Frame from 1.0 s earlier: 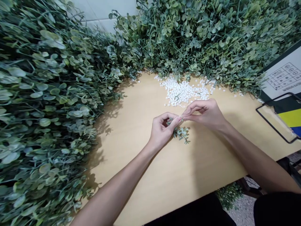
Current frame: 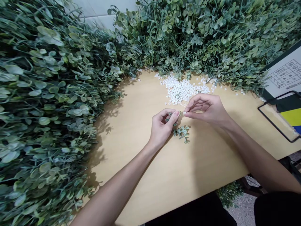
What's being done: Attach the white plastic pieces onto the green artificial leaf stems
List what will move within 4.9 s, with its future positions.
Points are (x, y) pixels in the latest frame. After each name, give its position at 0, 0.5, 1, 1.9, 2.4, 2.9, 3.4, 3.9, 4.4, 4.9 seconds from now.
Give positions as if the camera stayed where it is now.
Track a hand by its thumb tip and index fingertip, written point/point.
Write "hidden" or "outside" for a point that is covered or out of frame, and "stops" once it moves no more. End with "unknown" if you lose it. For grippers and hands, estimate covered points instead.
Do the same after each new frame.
green artificial leaf sprig: (177, 126) (177, 127) (176, 127) (176, 128) (176, 128) (175, 125) (176, 117) (175, 118) (175, 116) (174, 122)
small white plastic piece: (184, 113) (182, 114) (179, 112) (178, 113) (178, 113) hidden hidden hidden hidden hidden
left hand: (180, 112)/(179, 116) (181, 112)/(179, 116) (180, 111)/(178, 116) (179, 112)/(177, 116) (179, 112)/(177, 117) (172, 108)/(171, 106) (188, 119)/(175, 116) (186, 117)/(174, 117) (185, 116)/(178, 115) (179, 113)/(180, 116)
right hand: (186, 120)/(189, 109) (184, 120)/(188, 109) (184, 120)/(189, 109) (181, 119)/(190, 112) (180, 118)/(190, 113) (185, 130)/(183, 120) (190, 109)/(193, 102) (196, 99)/(191, 97) (197, 99)/(189, 95) (187, 107)/(188, 97)

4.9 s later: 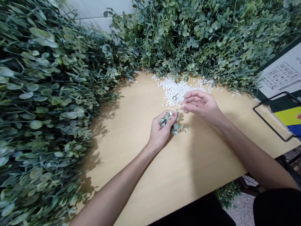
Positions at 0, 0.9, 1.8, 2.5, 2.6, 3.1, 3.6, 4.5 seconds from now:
green artificial leaf sprig: (172, 123) (172, 122) (171, 121) (169, 117) (167, 114) (168, 117) (167, 116) (164, 116)
small white plastic piece: (182, 107) (180, 111) (179, 113) hidden hidden hidden hidden hidden
left hand: (177, 114)/(178, 118) (177, 115)/(178, 119) (176, 116)/(176, 121) (173, 111)/(175, 114) (173, 110)/(173, 110) (183, 118)/(173, 114) (181, 115)/(176, 116) (176, 112)/(174, 112)
right hand: (184, 108)/(185, 98) (183, 115)/(183, 104) (180, 118)/(183, 109) (186, 100)/(187, 98) (190, 97)/(189, 96) (187, 103)/(182, 100) (188, 102)/(184, 101) (182, 110)/(182, 101)

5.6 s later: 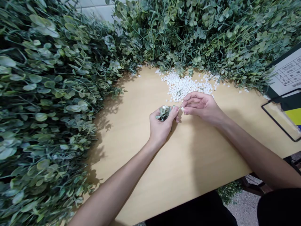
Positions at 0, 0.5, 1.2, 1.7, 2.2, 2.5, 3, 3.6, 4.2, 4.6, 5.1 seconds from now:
green artificial leaf sprig: (166, 113) (165, 113) (167, 115) (166, 115) (166, 114) (168, 113) (181, 107) hidden hidden hidden hidden
left hand: (179, 107)/(178, 116) (179, 107)/(178, 113) (179, 107)/(177, 114) (180, 107)/(177, 113) (179, 106)/(177, 113) (176, 102)/(180, 109) (179, 108)/(178, 98) (183, 111)/(180, 100) (183, 111)/(181, 101) (184, 111)/(180, 102) (183, 111)/(178, 101)
right hand: (184, 114)/(185, 101) (183, 113)/(187, 103) (182, 114)/(188, 109) (181, 113)/(187, 112) (180, 113)/(186, 112) (181, 112)/(184, 110) (208, 97)/(217, 93) (263, 62)/(264, 56) outside unknown

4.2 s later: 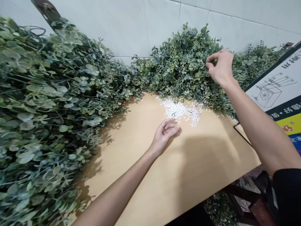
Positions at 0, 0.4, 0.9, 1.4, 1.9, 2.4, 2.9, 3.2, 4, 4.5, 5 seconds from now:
green artificial leaf sprig: hidden hidden (154, 91) (165, 115) (176, 126) (177, 128) (172, 119) (170, 118) (177, 130) (180, 140) (178, 138)
green artificial leaf sprig: hidden hidden (149, 111) (154, 115) stops
left hand: (177, 128)/(175, 121) (178, 128)/(175, 121) (177, 128)/(174, 120) (164, 122)/(159, 113) (174, 127)/(169, 124) (182, 135)/(179, 125) (172, 127)/(170, 127) (170, 126)/(162, 129) (177, 130)/(168, 125) (181, 133)/(179, 129) (181, 131)/(180, 128)

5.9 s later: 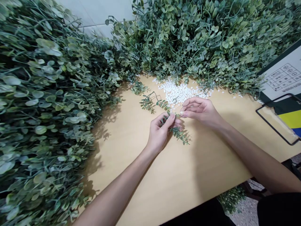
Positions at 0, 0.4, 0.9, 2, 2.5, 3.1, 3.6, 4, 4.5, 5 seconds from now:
green artificial leaf sprig: (174, 127) (174, 128) (174, 128) (175, 129) (174, 131) (173, 132) (174, 124) (172, 124) (173, 121) (173, 117)
small white plastic piece: (182, 113) (181, 115) (181, 115) (179, 118) (177, 119) (177, 120) (177, 115) hidden hidden hidden
left hand: (176, 115)/(175, 121) (176, 115)/(173, 122) (176, 115)/(175, 121) (176, 117)/(177, 122) (176, 117)/(177, 122) (177, 118)/(176, 125) (171, 114)/(174, 117) (170, 114)/(169, 111) (185, 127)/(177, 115) (176, 114)/(171, 118)
right hand: (183, 116)/(184, 107) (183, 118)/(183, 108) (183, 119)/(183, 108) (181, 124)/(183, 112) (179, 121)/(182, 117) (180, 125)/(183, 117) (188, 107)/(185, 103) (188, 109)/(180, 104) stops

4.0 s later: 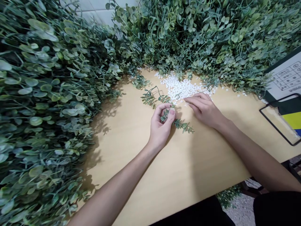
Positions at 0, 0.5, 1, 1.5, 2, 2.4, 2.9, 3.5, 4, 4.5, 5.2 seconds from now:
green artificial leaf sprig: (175, 121) (176, 117) (176, 113) (175, 112) (171, 110) (174, 113) (173, 116) (175, 122) (174, 132) stops
small white plastic piece: hidden hidden hidden hidden hidden hidden hidden (186, 106) (186, 109) (184, 113) (183, 114)
left hand: (174, 110)/(172, 107) (188, 123)/(180, 111) (179, 110)/(173, 114) (186, 120)/(176, 108) (180, 113)/(171, 110) (185, 118)/(176, 115) (172, 108)/(165, 110) (177, 110)/(179, 117) (179, 112)/(177, 120) (180, 113)/(177, 122) (181, 114)/(179, 121)
right hand: (191, 105)/(183, 100) (192, 103)/(185, 100) (192, 105)/(184, 102) (194, 103)/(186, 103) (192, 101)/(190, 100) (185, 117)/(185, 109) (196, 122)/(195, 118) (188, 110)/(192, 100) (187, 116)/(190, 103) (186, 117)/(187, 105) (185, 118)/(189, 105)

